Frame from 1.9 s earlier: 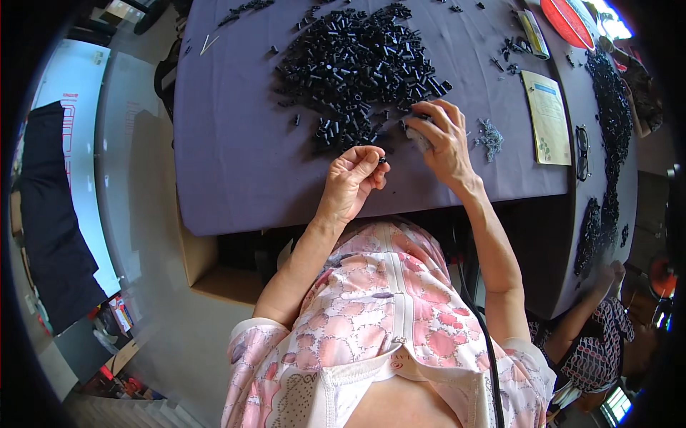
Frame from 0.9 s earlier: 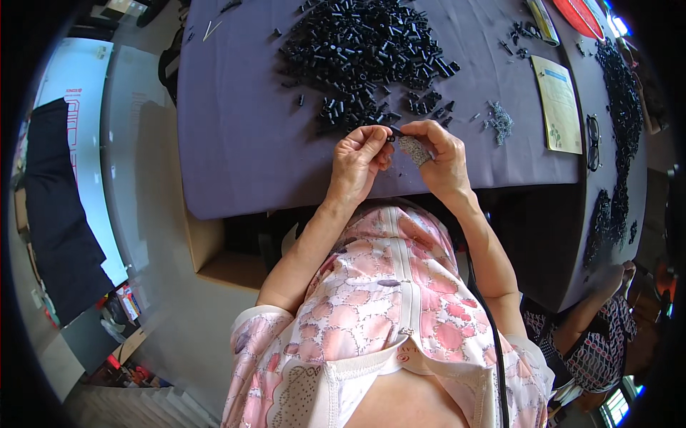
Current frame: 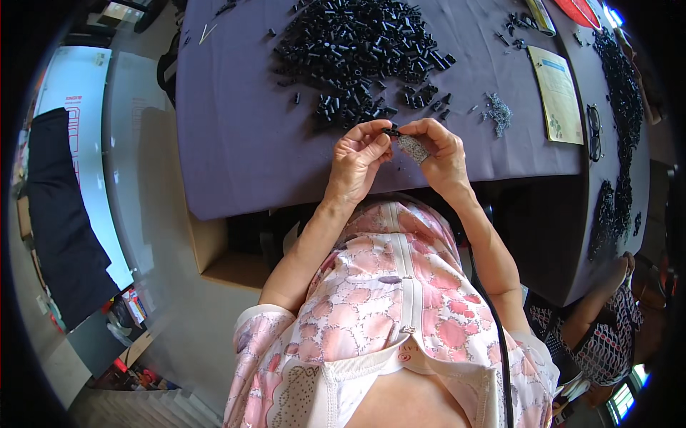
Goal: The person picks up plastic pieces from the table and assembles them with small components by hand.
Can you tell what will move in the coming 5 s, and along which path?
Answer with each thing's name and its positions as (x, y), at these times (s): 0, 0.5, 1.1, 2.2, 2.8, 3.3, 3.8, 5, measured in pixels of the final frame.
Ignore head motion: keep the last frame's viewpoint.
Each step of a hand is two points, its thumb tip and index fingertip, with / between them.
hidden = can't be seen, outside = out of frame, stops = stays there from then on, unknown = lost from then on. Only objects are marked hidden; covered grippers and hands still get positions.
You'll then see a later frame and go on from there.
black plastic barrel piece: (387, 132) (383, 130) (382, 131) (389, 147) (385, 148) (386, 150) hidden (274, 142)
left hand: (382, 136)/(386, 121) (380, 132)/(382, 120) (381, 134)/(383, 118) (382, 139)/(378, 118) (382, 144)/(372, 120) (379, 142)/(374, 123) (291, 140)/(289, 137) (392, 143)/(392, 132)
right hand: (410, 152)/(402, 132) (405, 149)/(398, 135) (400, 146)/(399, 136) (388, 159)/(380, 135) (384, 161)/(377, 142) (395, 157)/(391, 134) (487, 114)/(479, 106) (427, 157)/(412, 132)

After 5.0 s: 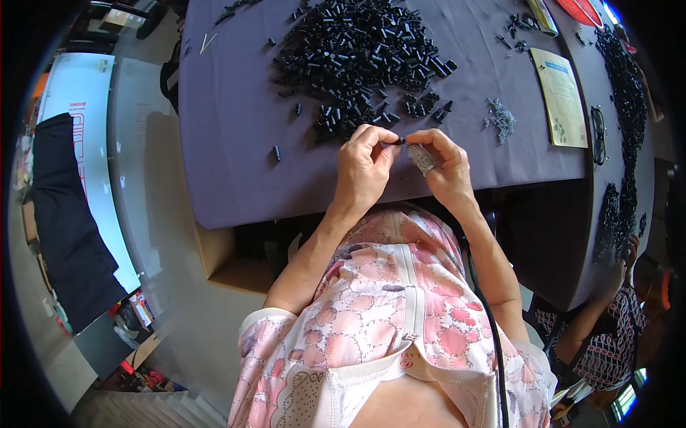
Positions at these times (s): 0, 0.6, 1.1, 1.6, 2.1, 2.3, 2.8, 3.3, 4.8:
black plastic barrel piece: (399, 141) (387, 145) (392, 150) (388, 143) (389, 142) (389, 142) (385, 137) (381, 134) (387, 141)
left hand: (394, 152)/(393, 141) (390, 148)/(386, 133) (387, 152)/(392, 140) (380, 141)/(383, 134) (380, 140)/(381, 132) (381, 139)/(382, 133) (377, 140)/(378, 134) (372, 138)/(374, 129) (383, 142)/(383, 130)
right hand: (429, 165)/(413, 141) (410, 169)/(398, 147) (408, 165)/(400, 148) (403, 154)/(396, 137) (411, 160)/(395, 133) (408, 159)/(396, 131) (416, 123)/(403, 112) (399, 105)/(388, 100) (412, 158)/(403, 143)

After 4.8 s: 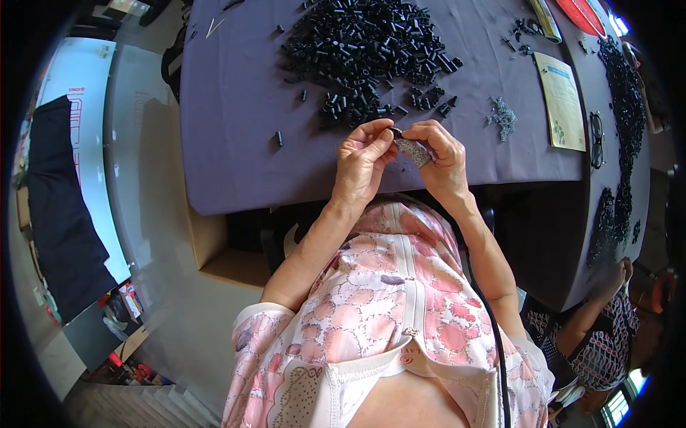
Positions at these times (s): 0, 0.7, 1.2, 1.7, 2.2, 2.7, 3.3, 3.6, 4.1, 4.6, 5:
black plastic barrel piece: (392, 132) (392, 132) (394, 145) (397, 145) (393, 145) (338, 143) (279, 145) (279, 143) (282, 142) stops
left hand: (388, 132)/(388, 121) (389, 132)/(389, 119) (388, 142)/(383, 122) (387, 142)/(383, 124) (384, 143)/(376, 125) (354, 142)/(348, 131) (288, 140)/(286, 133) (289, 139)/(284, 132) (323, 138)/(321, 132) (364, 121)/(365, 115) (380, 121)/(381, 113)
right hand: (416, 150)/(408, 134) (413, 151)/(402, 137) (389, 160)/(384, 132) (387, 161)/(386, 134) (387, 154)/(387, 138) (463, 138)/(463, 128) (501, 107)/(494, 98) (500, 107)/(496, 94) (488, 104)/(478, 89) (457, 84)/(449, 77) (473, 125)/(469, 109)

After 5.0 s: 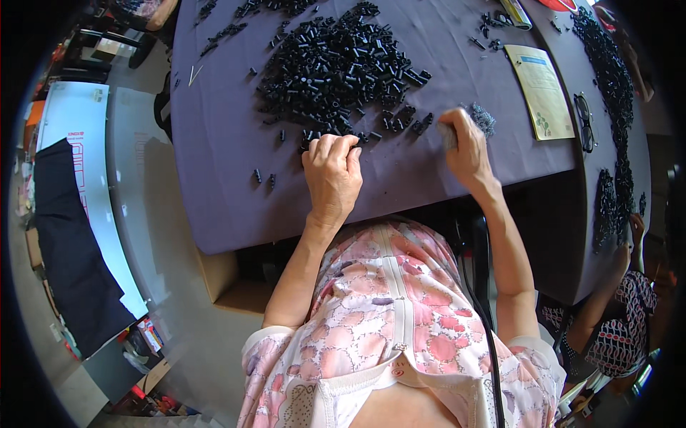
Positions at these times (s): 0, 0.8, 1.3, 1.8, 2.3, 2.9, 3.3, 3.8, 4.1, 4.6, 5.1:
black plastic barrel piece: hidden (383, 150) (385, 161) (352, 159) (349, 154) (350, 160) (355, 160) (357, 159) (355, 159) (354, 160) (361, 165)
black plastic plunger insert: hidden hidden hidden hidden (359, 141) (364, 159) (365, 161) (366, 160) (363, 161) hidden hidden
left hand: (357, 148)/(357, 141) (381, 156)/(381, 146) (377, 168)/(382, 160) (358, 164)/(354, 155) (353, 160)/(352, 151) (356, 160)/(355, 150) (355, 158)/(356, 149) (355, 158)/(357, 149) (353, 156)/(353, 149) (353, 158)/(353, 148) (358, 162)/(351, 144)
right hand: (451, 135)/(444, 121) (412, 165)/(398, 145) (396, 168)/(390, 155) (374, 115)/(363, 105) (386, 157)/(368, 141) (381, 168)/(366, 155) (374, 167)/(370, 159) (383, 170)/(372, 159) (381, 172)/(371, 159) (377, 167)/(372, 156) (366, 181)/(360, 151)

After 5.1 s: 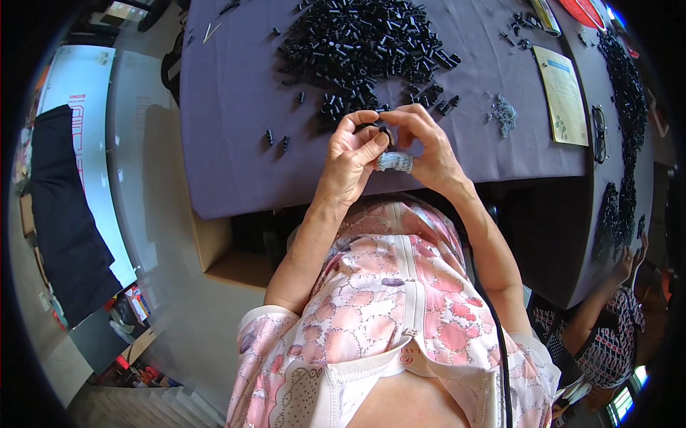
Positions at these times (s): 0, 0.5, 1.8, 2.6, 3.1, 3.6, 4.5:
black plastic barrel piece: (386, 135) (392, 145) (294, 144) (293, 135) stops
black plastic barrel piece: hidden hidden hidden (385, 111) (399, 119) (391, 133) (393, 140)
left hand: (382, 133)/(375, 114) (383, 140)/(377, 120) (302, 139)/(298, 137) (389, 118)/(385, 106) (402, 129)/(398, 114) (393, 138)/(391, 120) (389, 139)/(391, 130)
right hand: (386, 154)/(385, 122) (381, 162)/(383, 135) (498, 103)/(491, 91) (462, 143)/(455, 123) (433, 149)/(423, 123) (418, 155)/(406, 132) (410, 158)/(403, 138)

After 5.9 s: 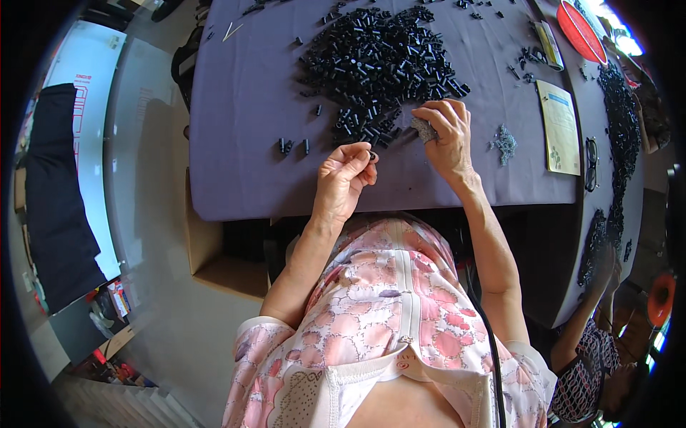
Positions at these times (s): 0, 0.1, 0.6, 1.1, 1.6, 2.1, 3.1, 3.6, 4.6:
black plastic barrel piece: (373, 156) (373, 157) (374, 157) (374, 157) (373, 155) (372, 153) (380, 155) (382, 154) (391, 171)
left hand: (364, 153)/(366, 146) (363, 154)/(365, 147) (364, 154)/(367, 146) (364, 153)/(367, 147) (364, 152)/(366, 146) (363, 151)/(365, 145) (377, 155)/(377, 143) (378, 156)/(379, 142) (386, 168)/(382, 148)
right hand: (432, 131)/(417, 113) (420, 132)/(407, 118) (417, 135)/(406, 120) (405, 132)/(393, 122) (413, 135)/(403, 123) (417, 156)/(404, 130) (393, 170)/(393, 158) (397, 172)/(395, 158) (388, 188)/(387, 164)

